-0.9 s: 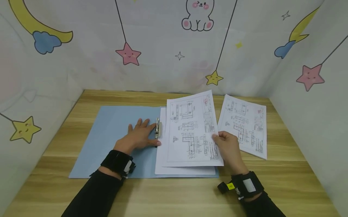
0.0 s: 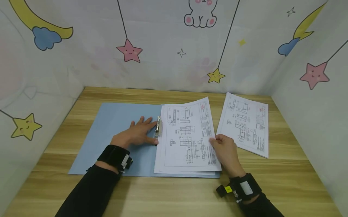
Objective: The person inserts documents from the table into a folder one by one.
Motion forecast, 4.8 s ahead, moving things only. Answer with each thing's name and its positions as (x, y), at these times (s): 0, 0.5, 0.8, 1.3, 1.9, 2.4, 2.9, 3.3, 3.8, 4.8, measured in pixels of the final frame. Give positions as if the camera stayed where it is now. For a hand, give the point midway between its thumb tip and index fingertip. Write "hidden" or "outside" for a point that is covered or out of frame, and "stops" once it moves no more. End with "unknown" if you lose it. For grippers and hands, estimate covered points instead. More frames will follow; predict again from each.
right hand: (207, 138) (206, 138) (205, 138) (206, 137) (208, 136) (230, 126) (249, 132) (254, 134) (259, 132) unknown

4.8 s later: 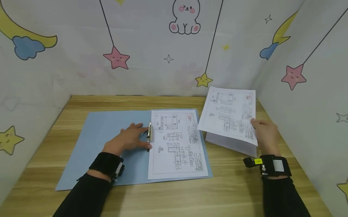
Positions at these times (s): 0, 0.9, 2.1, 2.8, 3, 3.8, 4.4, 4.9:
technical drawing sheet with red stamp: hidden (184, 137) (176, 143) stops

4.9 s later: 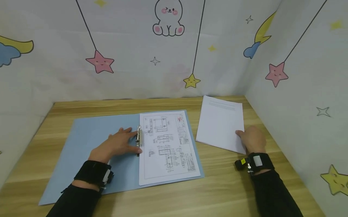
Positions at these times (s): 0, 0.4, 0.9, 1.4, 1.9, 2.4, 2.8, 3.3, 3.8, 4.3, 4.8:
mostly blank sheet with short paragraph: (221, 124) (221, 124) (223, 122) (225, 114) (196, 121) (173, 134) (168, 140) (161, 145) (160, 146) (158, 147) (159, 150)
right hand: (236, 136) (237, 134) (239, 131) (239, 124) (215, 131) (196, 139) (191, 142) (187, 143) (186, 144) (187, 144) (198, 136)

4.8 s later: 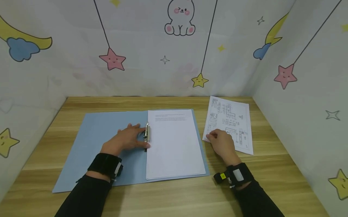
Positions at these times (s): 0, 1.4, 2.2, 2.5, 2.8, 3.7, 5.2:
upside-down technical drawing sheet: (229, 124) (230, 124) (233, 115) (216, 118) (195, 129) (179, 139) (174, 142)
right hand: (204, 135) (244, 136) (250, 124) (233, 128) (213, 136) (197, 143) (196, 144)

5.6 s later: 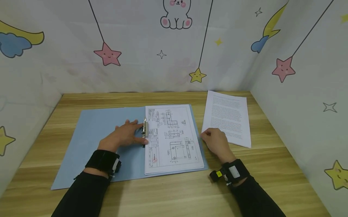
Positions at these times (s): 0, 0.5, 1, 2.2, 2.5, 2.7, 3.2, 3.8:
full-page text sheet: (227, 118) (227, 118) (228, 118) (230, 113) (221, 110) (208, 114) (183, 127) (175, 133)
right hand: (198, 135) (224, 129) (241, 132) (248, 118) (241, 116) (228, 120) (205, 130) (195, 136)

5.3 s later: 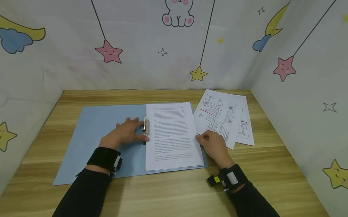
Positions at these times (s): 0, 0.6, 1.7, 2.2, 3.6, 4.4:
technical drawing sheet with red lines: (218, 118) (219, 117) (228, 107) (213, 108) (172, 135) (172, 136)
right hand: (195, 138) (232, 128) (246, 114) (230, 117) (193, 130) (210, 124)

